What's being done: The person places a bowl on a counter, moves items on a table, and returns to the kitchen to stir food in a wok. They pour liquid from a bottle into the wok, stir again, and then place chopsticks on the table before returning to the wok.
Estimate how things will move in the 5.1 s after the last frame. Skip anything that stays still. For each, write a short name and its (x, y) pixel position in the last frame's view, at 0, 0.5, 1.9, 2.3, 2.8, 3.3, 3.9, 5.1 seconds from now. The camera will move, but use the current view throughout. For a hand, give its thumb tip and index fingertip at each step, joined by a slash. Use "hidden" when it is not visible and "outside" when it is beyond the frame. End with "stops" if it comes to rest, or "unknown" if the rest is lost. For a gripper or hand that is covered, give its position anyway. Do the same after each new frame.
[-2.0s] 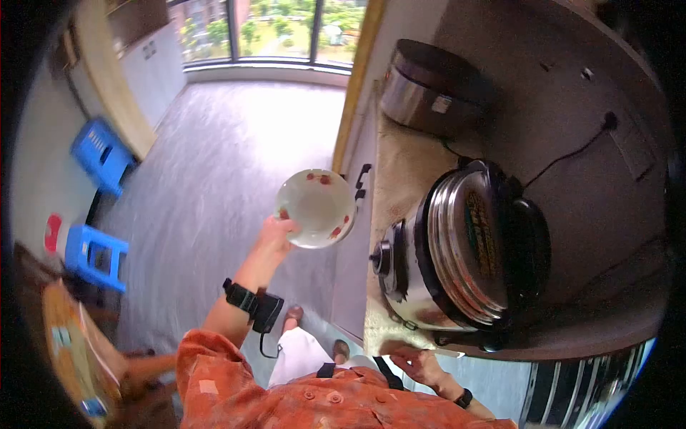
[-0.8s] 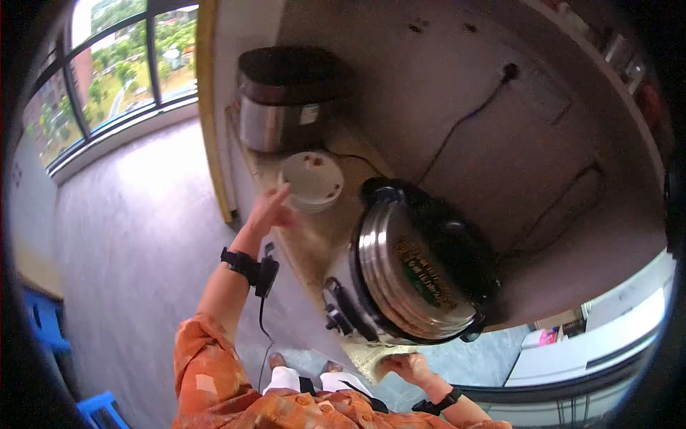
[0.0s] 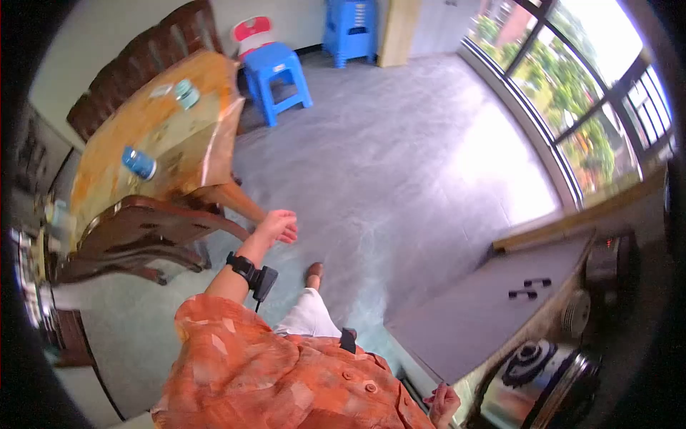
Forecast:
blue dolphin-shaped bottle: (138, 163) (138, 163) (129, 151) (140, 116) (142, 108) (142, 108) (143, 103) (159, 67)
white remote in plastic wrap: (162, 91) (162, 91) (162, 91) (162, 91) (166, 85) (168, 113) (171, 117) (173, 127)
left hand: (295, 218)/(295, 215) (201, 154)/(197, 149) (139, 145)/(124, 154) (149, 121)/(138, 125) (152, 112)/(145, 118) (175, 115)/(164, 117) (181, 115)/(165, 121) (185, 121)/(170, 131)
right hand: (440, 387)/(435, 389) (358, 223)/(364, 234) (203, 60)/(207, 59) (167, 84)/(161, 81) (174, 79)/(161, 81) (162, 95)/(147, 99) (146, 101)/(134, 102) (199, 82)/(177, 87)

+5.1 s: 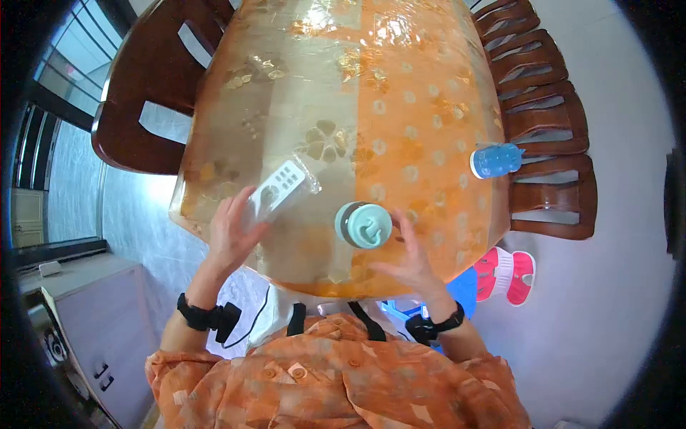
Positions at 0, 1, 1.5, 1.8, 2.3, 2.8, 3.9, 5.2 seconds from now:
mint green lidded cup: (363, 225) (441, 125) (459, 60) (459, 40) (459, 24) (459, 24) hidden hidden
white remote in plastic wrap: (275, 190) (264, 186) (259, 187) (257, 189) (257, 191) (263, 181) hidden hidden
left hand: (264, 226)/(252, 188) (259, 218)/(240, 190) (260, 212)/(235, 188) (260, 213)/(235, 190) (261, 215)/(235, 192) (264, 208)/(240, 186) unknown
right hand: (371, 265)/(396, 210) (429, 139)/(446, 118) (447, 58)/(464, 55) (451, 40)/(469, 47) (442, 41)/(444, 40) (392, 80)/(388, 77) (98, 287)/(102, 284) (28, 201)/(31, 202)

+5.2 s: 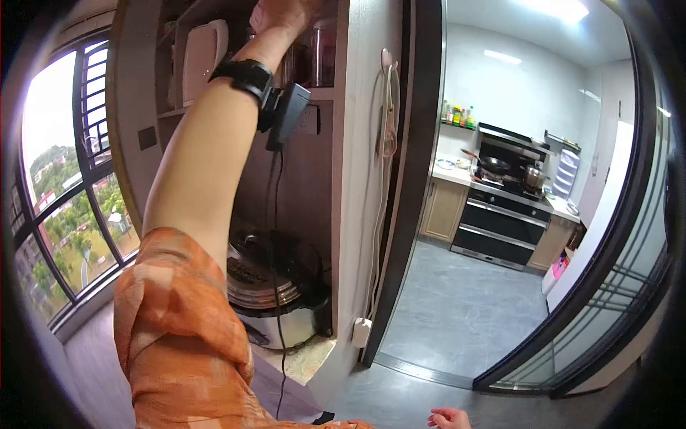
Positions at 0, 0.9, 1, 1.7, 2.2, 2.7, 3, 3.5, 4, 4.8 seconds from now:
left hand: (317, 2)/outside (331, 11)/(330, 14) (321, 13)/(321, 7) (398, 325)/(400, 314) (444, 319)/(443, 317) (488, 277)/(489, 279) (481, 249)/(479, 250) (459, 223)/(457, 225) (468, 206)/(467, 207) (453, 185)/(451, 185)
right hand: (436, 416)/(433, 411) (437, 406)/(434, 402) (438, 406)/(434, 402) (478, 391)/(474, 391) (463, 317)/(458, 317) (488, 270)/(484, 271) (503, 244)/(499, 246) (493, 219)/(491, 221) (497, 204)/(495, 205) (474, 178)/(473, 175)

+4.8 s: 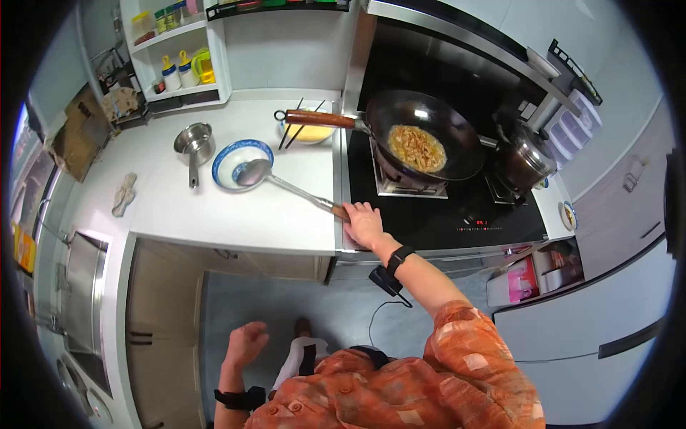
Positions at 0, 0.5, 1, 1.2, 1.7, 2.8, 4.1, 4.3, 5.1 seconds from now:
metal spatula with wooden handle: (300, 193) (309, 183) (476, 160) (496, 140) (502, 134) (476, 128) (459, 125) (445, 131) (438, 166)
dark sauce bottle with red cap: outside outside outside outside outside outside outside outside (384, 111)
left hand: (266, 338)/(262, 326) (287, 280)/(289, 271) (326, 222)/(329, 214) (330, 232)/(332, 223) (286, 209)/(289, 202) (261, 7)/(261, 3) outside outside (381, 140)/(390, 114)
right hand: (348, 226)/(345, 208) (365, 240)/(366, 221) (499, 185)/(487, 185) (553, 163)/(508, 144) (524, 140)/(524, 139) (498, 151)/(500, 143) (473, 150)/(479, 139) (461, 166)/(458, 149) (476, 132)/(471, 125)

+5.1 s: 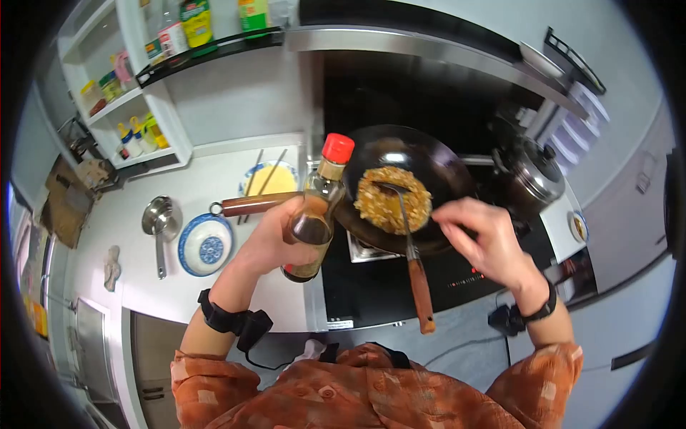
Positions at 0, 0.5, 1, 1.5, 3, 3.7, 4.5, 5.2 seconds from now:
metal spatula with wooden handle: (411, 247) (411, 247) (411, 247) (410, 243) (479, 204) (469, 210) (460, 205) (463, 211)
dark sauce bottle with red cap: (316, 209) (358, 238) (375, 286) (326, 195) (352, 156) (323, 122) (169, 35) (222, 11)
left hand: (313, 257)/(326, 210) (347, 278)/(357, 239) (350, 310)/(370, 272) (321, 236)/(321, 191) (328, 162)/(351, 143) (319, 159)/(316, 121) (182, 32)/(169, 22) (235, 18)/(224, 10)
right hand: (450, 227)/(442, 217) (408, 209)/(402, 189) (421, 257)/(410, 242) (426, 296)/(409, 280) (547, 217)/(533, 212) (521, 218)/(511, 214) (508, 220)/(504, 215) (505, 220)/(508, 220)

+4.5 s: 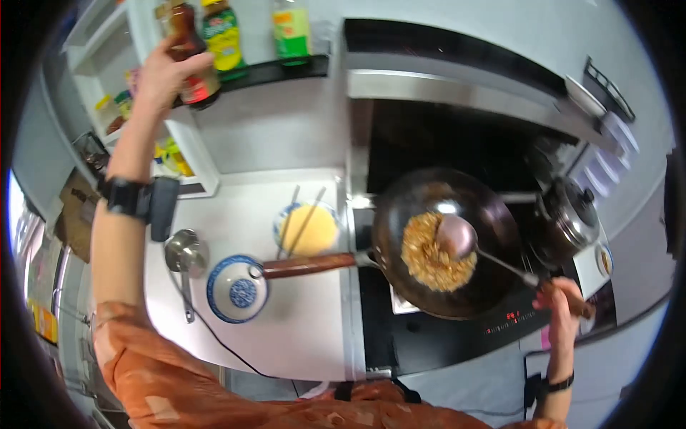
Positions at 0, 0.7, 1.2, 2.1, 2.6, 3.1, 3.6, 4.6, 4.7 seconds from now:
metal spatula with wooden handle: (512, 269) (515, 276) (491, 272) (545, 266) (536, 248) (500, 227) (500, 241) (522, 239) (536, 232)
dark sauce bottle with red cap: (191, 59) (254, 28) (256, 42) (263, 34) (295, 97) stops
left hand: (207, 56)/(190, 40) (269, 37)/(256, 27) (256, 4)/(260, 8) outside (229, 189)/(238, 146) (290, 353)/(295, 348) stops
right hand: (557, 290)/(554, 283) (557, 294)/(558, 290) (539, 304)/(539, 294) (580, 268)/(577, 267) (567, 251)/(562, 247) (525, 250)/(523, 237) (545, 238)/(536, 226) (554, 229)/(549, 219) (572, 210)/(567, 206)

